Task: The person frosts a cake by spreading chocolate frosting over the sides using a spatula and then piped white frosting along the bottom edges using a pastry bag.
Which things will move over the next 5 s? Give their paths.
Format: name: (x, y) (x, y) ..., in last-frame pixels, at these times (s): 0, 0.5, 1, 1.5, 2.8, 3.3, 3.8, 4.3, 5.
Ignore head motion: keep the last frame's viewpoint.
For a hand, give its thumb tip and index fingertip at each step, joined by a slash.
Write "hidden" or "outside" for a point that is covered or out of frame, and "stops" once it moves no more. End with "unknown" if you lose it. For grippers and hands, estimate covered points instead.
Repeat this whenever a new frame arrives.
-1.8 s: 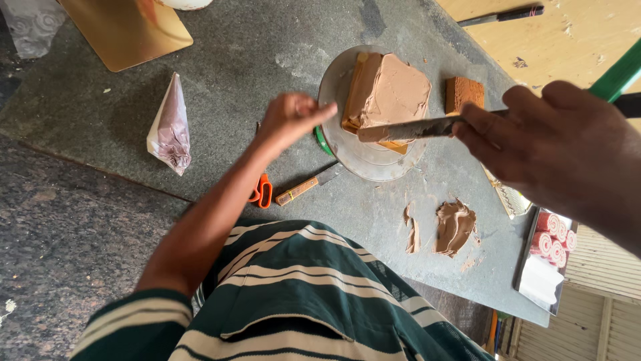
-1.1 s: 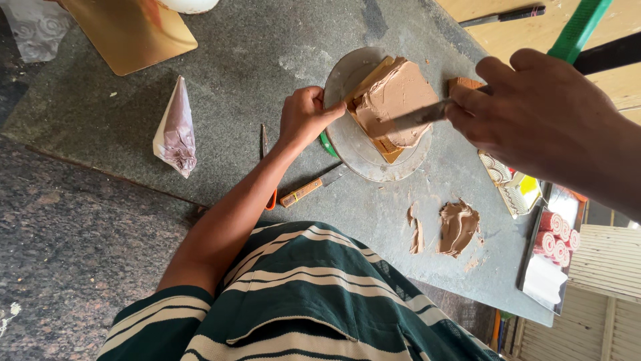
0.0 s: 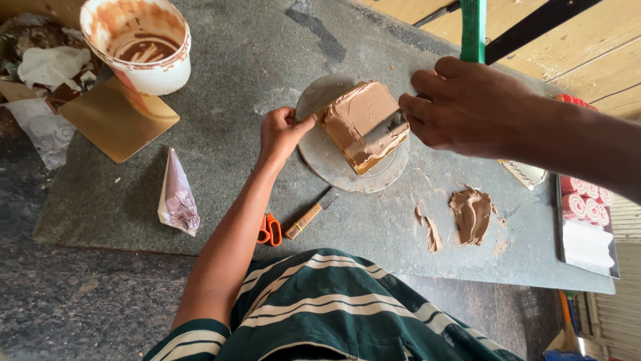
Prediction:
long metal spatula with green handle: (397, 120) (396, 103) (410, 128) (392, 113) (389, 135) (409, 139) (421, 164) (409, 160) (409, 176)
square chocolate-frosted cake on gold board: (365, 124) (364, 116) (362, 122) (362, 123) (360, 129) (363, 136) (363, 145) (365, 163) (365, 165)
round metal cake turntable: (354, 133) (352, 127) (349, 132) (349, 136) (350, 144) (351, 148) (351, 155) (356, 171) (353, 170)
left hand: (314, 117)/(302, 128) (314, 117)/(300, 127) (311, 115)/(300, 126) (315, 133)/(302, 144) (329, 171)/(319, 179) (315, 151)/(306, 157) (311, 135)/(291, 149) (306, 147)/(287, 153) (321, 185)/(309, 186)
right hand: (454, 118)/(422, 106) (441, 113)/(423, 92) (477, 128)/(429, 122) (435, 120)/(408, 102) (447, 141)/(412, 119) (450, 147)/(426, 127) (470, 180)/(442, 155) (464, 179)/(433, 156) (454, 194)/(453, 178)

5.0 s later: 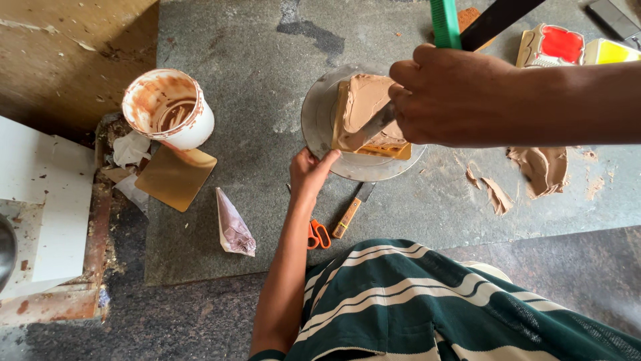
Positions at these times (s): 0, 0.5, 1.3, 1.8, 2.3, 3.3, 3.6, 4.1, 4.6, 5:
long metal spatula with green handle: (387, 114) (407, 123) (562, 170) (490, 218) (465, 121) (364, 92) (368, 90) (378, 105) (363, 102) (411, 123)
square chocolate-frosted cake on gold board: (371, 114) (370, 117) (343, 116) (335, 114) (347, 107) (357, 105) (361, 103) (368, 108) (366, 115) (375, 114)
round metal cake turntable: (363, 124) (363, 123) (331, 122) (331, 118) (335, 117) (351, 109) (351, 107) (348, 114) stops
left hand: (337, 152)/(328, 157) (325, 141)/(318, 146) (305, 153)/(303, 154) (306, 151)/(297, 153) (304, 140)/(298, 146) (317, 125)/(309, 140) (315, 122)/(306, 135) (333, 133)/(305, 126) (327, 131)/(303, 118) (327, 132)/(303, 118)
right hand: (445, 112)/(436, 95) (479, 108)/(466, 99) (571, 186)/(568, 180) (503, 241)/(500, 233) (519, 123)/(502, 112) (414, 78)/(401, 67) (430, 71)/(409, 58) (453, 91)/(436, 79) (436, 84)/(419, 76) (486, 103)/(454, 102)

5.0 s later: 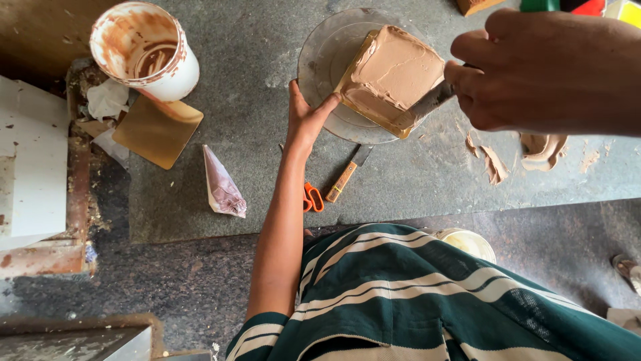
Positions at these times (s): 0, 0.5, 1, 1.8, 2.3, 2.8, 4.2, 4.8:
long metal spatula with green handle: (441, 93) (519, 151) (559, 181) (518, 94) (449, 109) (484, 61) (371, 52) (340, 46)
square chocolate-frosted cake on gold board: (393, 78) (379, 92) (375, 86) (373, 62) (360, 64) (359, 71) (369, 54) (363, 68)
round metal cake turntable: (367, 76) (361, 84) (369, 71) (377, 65) (361, 68) (360, 75) (366, 63) (357, 73)
left hand: (337, 96)/(311, 77) (315, 131)/(323, 140) (363, 151)/(365, 150) (334, 117)/(330, 116) (331, 120)/(333, 127) (313, 108)/(316, 114) (318, 71)/(317, 80) (331, 105)/(333, 115)
right hand: (535, 75)/(496, 71) (581, 78)/(576, 64) (563, 210)/(564, 200) (544, 136)/(539, 118) (479, 125)/(476, 111) (522, 82)/(520, 73) (432, 23)/(389, 21) (399, 8)/(352, 21)

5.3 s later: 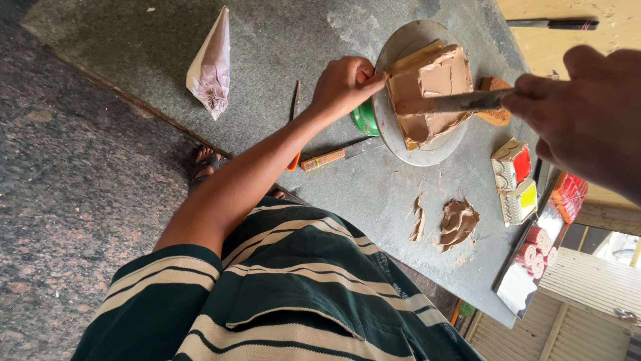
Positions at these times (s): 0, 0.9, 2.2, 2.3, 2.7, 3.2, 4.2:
long metal spatula with green handle: (481, 100) (503, 105) (501, 183) (496, 171) (500, 180) (493, 203) (395, 252)
square chocolate-frosted cake on gold board: (429, 94) (441, 109) (450, 141) (448, 147) (468, 152) (462, 161) (475, 172)
round metal cake turntable: (421, 93) (430, 114) (431, 150) (430, 153) (443, 155) (437, 162) (450, 161)
left hand: (384, 77)/(373, 85) (394, 73)/(372, 83) (389, 98)/(376, 97) (392, 96)/(376, 94) (387, 158)/(373, 150) (381, 146)/(365, 137) (378, 101)/(360, 88)
right hand: (549, 142)/(518, 95) (563, 152)/(539, 112) (554, 213)/(536, 185) (547, 200)/(522, 172) (541, 213)/(533, 188) (529, 236)/(528, 222) (379, 280)/(389, 270)

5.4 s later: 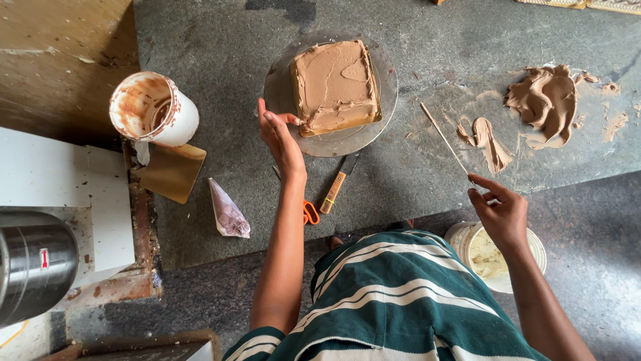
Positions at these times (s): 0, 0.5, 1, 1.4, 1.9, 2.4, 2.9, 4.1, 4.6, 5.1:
long metal spatula with green handle: (456, 157) (448, 153) (446, 151) (472, 154) (499, 172) (479, 165) (440, 100) (400, 93) (374, 103) (349, 131)
square chocolate-frosted cake on gold board: (335, 86) (335, 86) (335, 86) (335, 86) (335, 86) (298, 94) (310, 102) (320, 98) (303, 107) (305, 117)
round metal cake turntable: (330, 93) (330, 93) (330, 93) (330, 93) (330, 93) (296, 101) (309, 109) (322, 112) (318, 114) (316, 115)
left hand: (271, 113)/(260, 99) (277, 116)/(260, 99) (205, 143)/(217, 125) (83, 302)/(95, 307) (268, 173)/(265, 169) (288, 145)/(298, 145) (285, 139)/(296, 147) (307, 145)/(316, 152) (278, 139)/(285, 149) (323, 168)/(325, 174)
right hand: (472, 193)/(472, 176) (465, 189)/(465, 173) (464, 186)/(465, 170) (484, 190)/(486, 174) (498, 197)/(507, 180) (486, 202)/(484, 188) (457, 150)/(461, 131) (416, 124)/(411, 113) (400, 132)/(397, 121) (384, 154)/(376, 140)

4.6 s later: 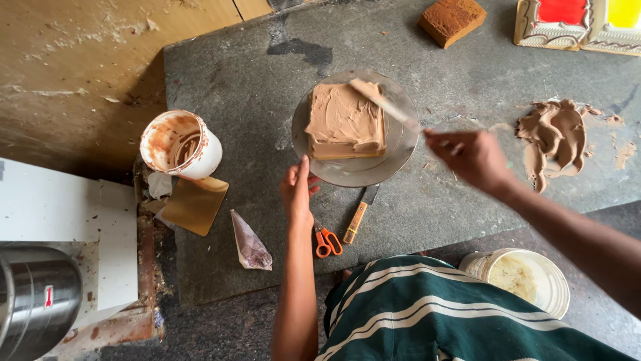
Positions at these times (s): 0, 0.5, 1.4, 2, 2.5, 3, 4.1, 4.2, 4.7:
long metal spatula with green handle: (404, 117) (384, 144) (411, 139) (374, 139) (504, 210) (401, 104) (497, 110) (495, 168) (446, 96)
square chocolate-frosted cake on gold board: (346, 120) (344, 130) (362, 133) (364, 119) (338, 117) (344, 130) (315, 116) (324, 109) (390, 97)
round metal cake turntable: (356, 128) (356, 129) (360, 137) (358, 133) (347, 130) (352, 134) (333, 121) (337, 116) (356, 122)
left hand: (309, 160)/(315, 170) (356, 185)/(356, 192) (340, 172)/(341, 181) (373, 172)/(376, 182) (391, 208)/(395, 195) (303, 166)/(305, 170) (385, 187)/(383, 184) (377, 189)/(375, 182) (322, 162)/(318, 172)
right hand: (432, 141)/(427, 132) (421, 163)/(411, 150) (450, 156)/(438, 142) (414, 157)/(404, 149) (504, 229)/(505, 236) (431, 151)/(429, 130) (496, 153)/(496, 148) (502, 187)/(503, 189) (462, 143)/(462, 125)

